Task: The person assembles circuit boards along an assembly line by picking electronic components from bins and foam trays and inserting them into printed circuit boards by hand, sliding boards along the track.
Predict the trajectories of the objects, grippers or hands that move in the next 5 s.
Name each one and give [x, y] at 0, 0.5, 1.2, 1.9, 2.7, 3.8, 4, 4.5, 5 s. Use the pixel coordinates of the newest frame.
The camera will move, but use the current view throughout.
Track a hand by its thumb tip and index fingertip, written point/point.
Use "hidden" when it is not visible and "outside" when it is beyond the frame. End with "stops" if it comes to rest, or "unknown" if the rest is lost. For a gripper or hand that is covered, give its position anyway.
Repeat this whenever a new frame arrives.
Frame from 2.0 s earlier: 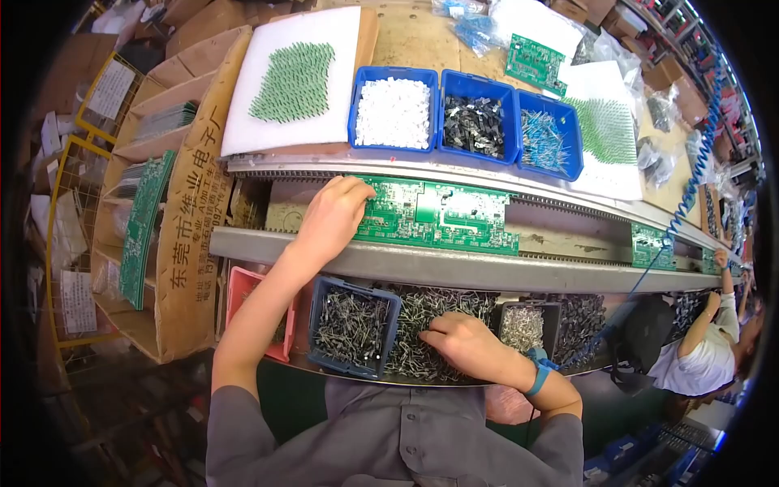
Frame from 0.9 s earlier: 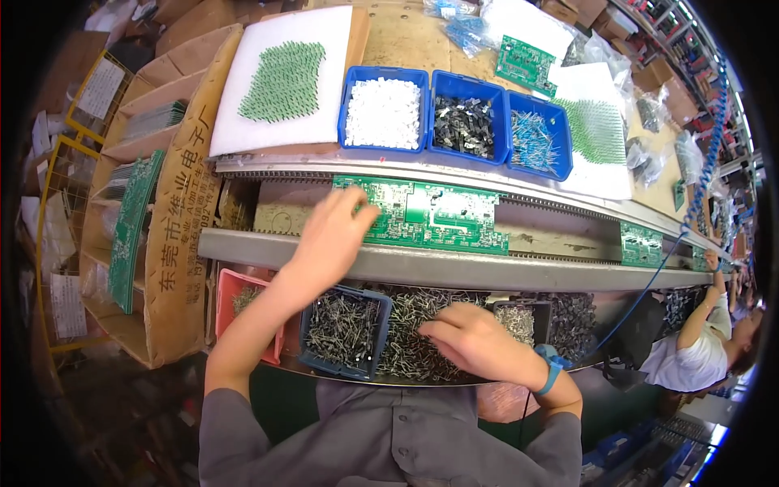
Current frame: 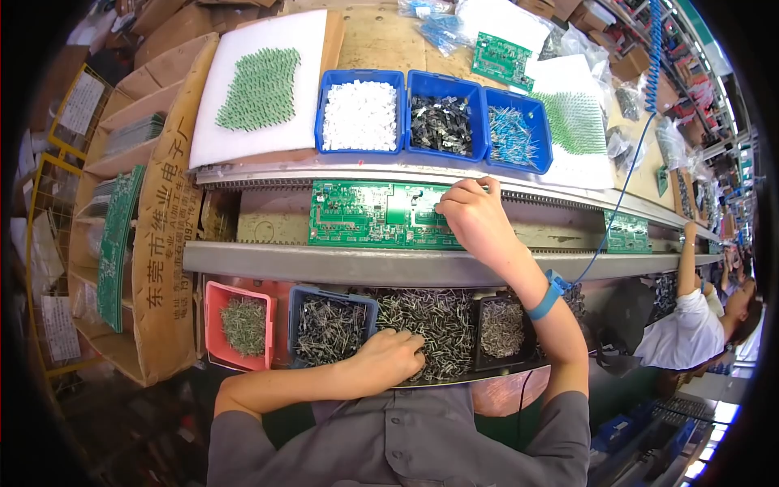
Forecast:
small black diode: hidden hidden hidden hidden hidden [446, 223] [432, 211] stops
left hand: [406, 365]/[407, 362] [412, 363]/[417, 358] [414, 366]/[424, 354] [343, 221]/[348, 211] [344, 212]/[354, 198] [413, 363]/[413, 359] [411, 364]/[410, 360] [416, 358]/[418, 353] [418, 361]/[421, 356]
right hand: [450, 215]/[443, 214] [448, 216]/[442, 207] [446, 237]/[443, 216] [419, 356]/[415, 350] [415, 353]/[412, 349] [456, 228]/[450, 219] [445, 216]/[438, 210] [438, 212]/[431, 209] [438, 214]/[435, 205]

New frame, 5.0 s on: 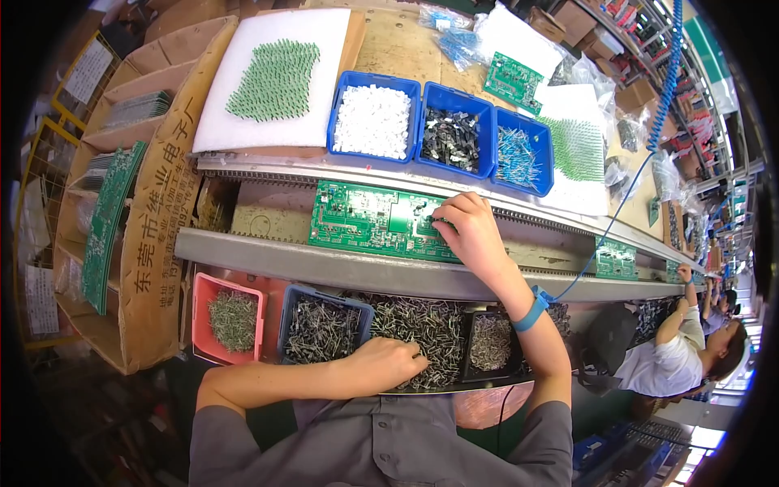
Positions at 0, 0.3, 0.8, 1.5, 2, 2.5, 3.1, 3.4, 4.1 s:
left hand: [406, 369]/[410, 364] [403, 366]/[405, 361] [402, 364]/[403, 359] [383, 327]/[383, 322] [350, 214]/[360, 201] [349, 216]/[362, 202] [354, 225]/[360, 214] [332, 333]/[332, 327] [337, 330]/[337, 323]
right hand: [438, 225]/[436, 216] [438, 236]/[437, 221] [441, 351]/[441, 345] [421, 362]/[415, 358] [415, 361]/[412, 358] [413, 361]/[407, 354] [420, 359]/[401, 348] [435, 339]/[420, 335] [439, 224]/[431, 221]

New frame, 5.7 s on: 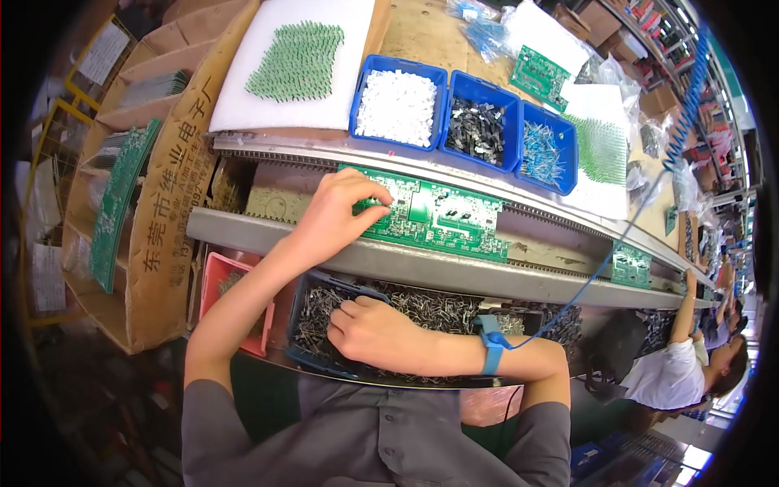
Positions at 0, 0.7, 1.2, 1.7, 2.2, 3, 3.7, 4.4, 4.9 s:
small black diode: hidden hidden hidden hidden [347, 326] [488, 215] [484, 220] [481, 223] hidden
left hand: [381, 211]/[381, 202] [392, 199]/[388, 192] [391, 203]/[393, 196] [391, 204]/[393, 197] [393, 209]/[395, 205] [455, 325]/[455, 318] [502, 350]/[500, 344] [508, 352]/[504, 348] [506, 348]/[506, 342]
right hand: [349, 344]/[344, 335] [338, 336]/[336, 329] [343, 344]/[344, 336] [346, 344]/[347, 338] [375, 336]/[358, 324] [487, 217]/[490, 211] [488, 223]/[488, 216] [489, 233]/[485, 224] [523, 346]/[525, 340]

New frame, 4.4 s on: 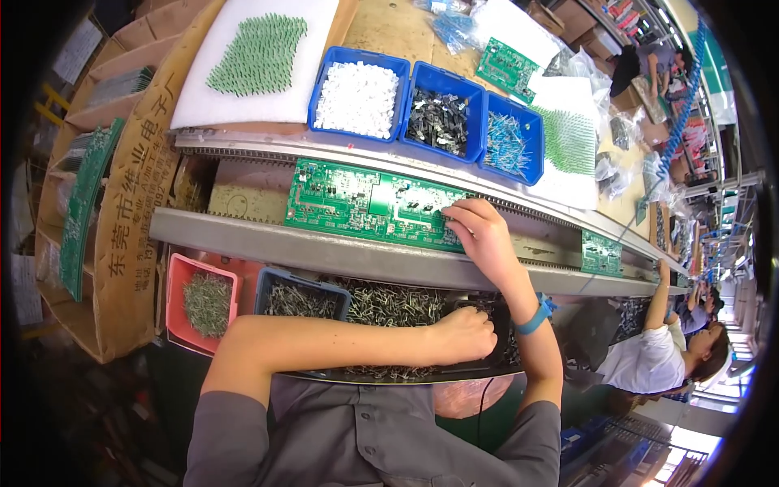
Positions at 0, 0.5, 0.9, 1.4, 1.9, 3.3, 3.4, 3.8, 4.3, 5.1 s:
left hand: [478, 343]/[474, 339] [475, 340]/[475, 333] [392, 274]/[394, 269] [304, 217]/[305, 212] [305, 218]/[306, 212] [401, 234]/[406, 231] [405, 234]/[405, 234] [409, 233]/[406, 231] [382, 221]/[381, 213] [318, 206]/[324, 204]
right hand: [452, 224]/[447, 215] [493, 337]/[494, 331] [470, 344]/[469, 335] [475, 338]/[477, 335] [482, 338]/[480, 331] [440, 239]/[432, 228] [443, 241]/[435, 227] [450, 231]/[440, 220] [427, 238]/[422, 232] [427, 233]/[423, 232]

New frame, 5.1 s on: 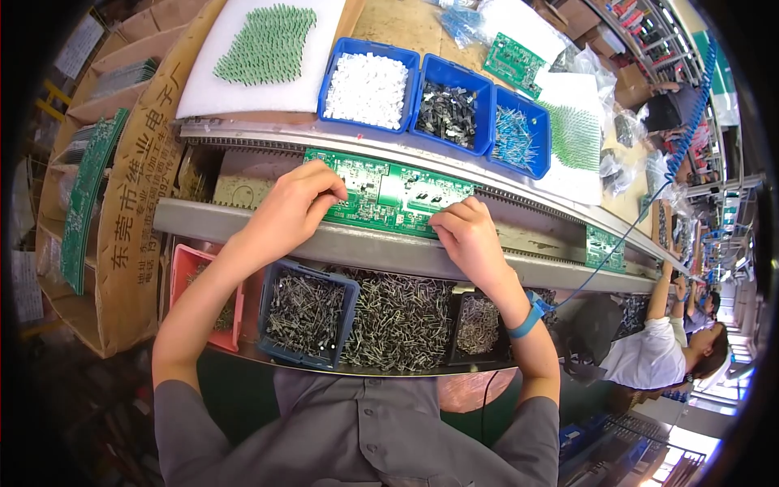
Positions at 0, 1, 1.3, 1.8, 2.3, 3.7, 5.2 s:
left hand: [330, 196]/[336, 195] [333, 208]/[337, 204] [328, 209]/[335, 204] [328, 214]/[334, 207] [313, 227]/[328, 207] [217, 313]/[218, 298] [344, 212]/[349, 208]
right hand: [437, 226]/[433, 225] [442, 220]/[442, 219] [442, 217]/[443, 217] [432, 223]/[431, 221] [428, 233]/[421, 224] [478, 333]/[478, 328] [536, 316]/[538, 309]

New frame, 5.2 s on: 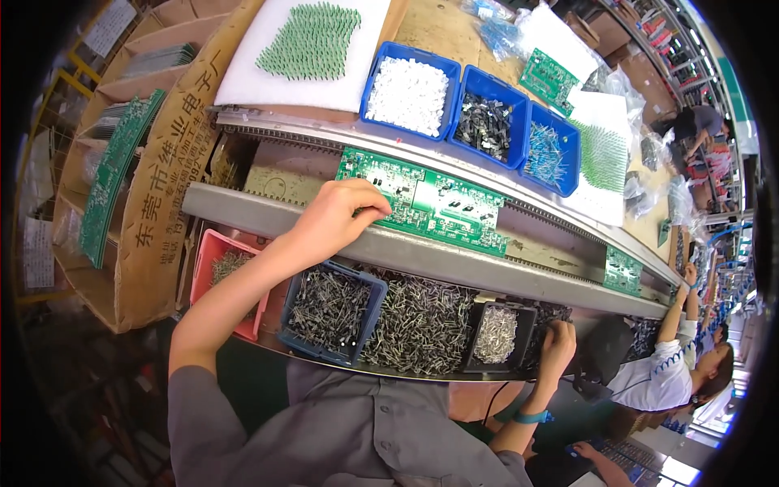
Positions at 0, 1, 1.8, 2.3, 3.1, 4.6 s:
left hand: [377, 213]/[383, 209] [387, 213]/[390, 210] [388, 214]/[391, 211] [390, 222]/[392, 218] [240, 295]/[239, 278] [226, 285]/[228, 279]
right hand: [551, 331]/[553, 325] [549, 331]/[551, 329] [540, 271]/[547, 260] [438, 216]/[433, 208] [420, 215]/[416, 210] [418, 221]/[408, 215]

